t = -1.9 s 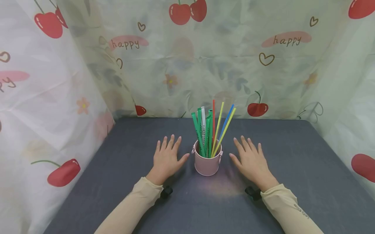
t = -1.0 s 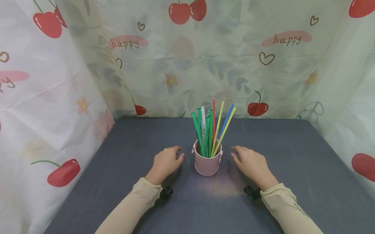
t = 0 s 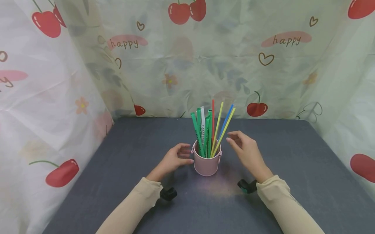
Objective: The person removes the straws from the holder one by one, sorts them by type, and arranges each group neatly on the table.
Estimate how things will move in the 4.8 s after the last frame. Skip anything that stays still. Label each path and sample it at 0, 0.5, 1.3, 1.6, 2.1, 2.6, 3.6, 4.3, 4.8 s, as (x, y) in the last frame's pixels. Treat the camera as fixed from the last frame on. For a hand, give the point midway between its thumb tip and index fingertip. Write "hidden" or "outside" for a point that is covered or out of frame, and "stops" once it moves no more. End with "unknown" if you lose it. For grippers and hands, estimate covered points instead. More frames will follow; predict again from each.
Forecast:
left hand: (192, 151) (193, 153) (197, 156) (197, 157) (197, 159) stops

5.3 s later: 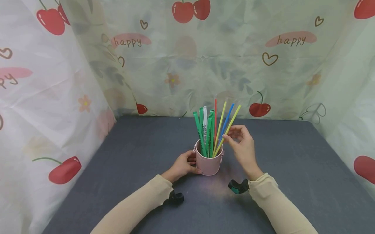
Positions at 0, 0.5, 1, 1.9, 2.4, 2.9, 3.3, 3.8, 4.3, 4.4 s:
yellow wrapped straw: (226, 133) (229, 131) (232, 128) (240, 122) (249, 117) (255, 114) (253, 117) (247, 125) (242, 135) (242, 136)
right hand: (226, 132) (228, 130) (231, 128) (241, 117) (249, 112) (257, 107) (257, 108) (250, 114) (243, 121) (242, 123)

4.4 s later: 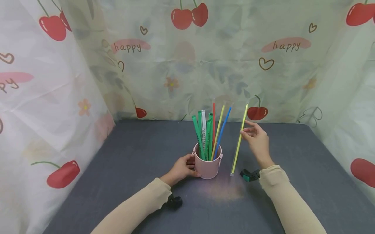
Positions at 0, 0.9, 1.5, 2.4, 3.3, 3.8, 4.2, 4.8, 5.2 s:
yellow wrapped straw: (240, 139) (235, 149) (232, 155) (230, 159) stops
right hand: (240, 125) (234, 138) (231, 144) (228, 149) (228, 149) (228, 149) (228, 149) (229, 149) (230, 146)

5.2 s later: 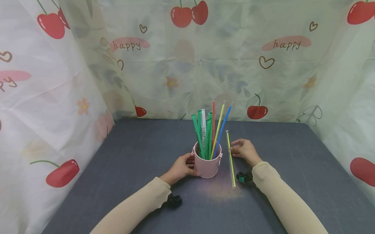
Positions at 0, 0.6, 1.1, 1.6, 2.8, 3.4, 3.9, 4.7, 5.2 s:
right hand: (230, 146) (231, 137) (229, 131) (223, 129) (216, 130) stops

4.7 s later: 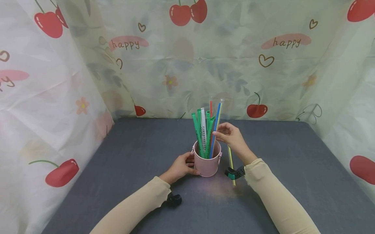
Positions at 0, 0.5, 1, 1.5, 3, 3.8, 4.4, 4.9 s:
yellow wrapped straw: (215, 132) (217, 131) (219, 129) (222, 127) (230, 121) (237, 117) (245, 114) (250, 114)
right hand: (214, 130) (215, 130) (216, 128) (219, 125) (230, 115) (238, 109) (246, 105) (250, 105)

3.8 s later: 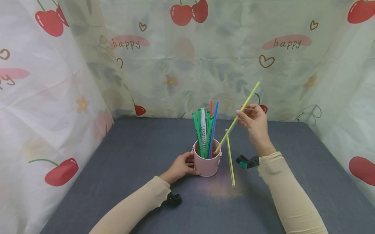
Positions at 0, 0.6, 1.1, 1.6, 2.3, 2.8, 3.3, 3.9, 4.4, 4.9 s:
yellow wrapped straw: (237, 118) (245, 114) (251, 114) (248, 121) (242, 131) (240, 136) (239, 141) (238, 146) (237, 149) (236, 152)
right hand: (238, 110) (246, 106) (251, 105) (249, 109) (241, 117) (238, 121) (236, 127) (235, 131) (234, 135) (233, 138)

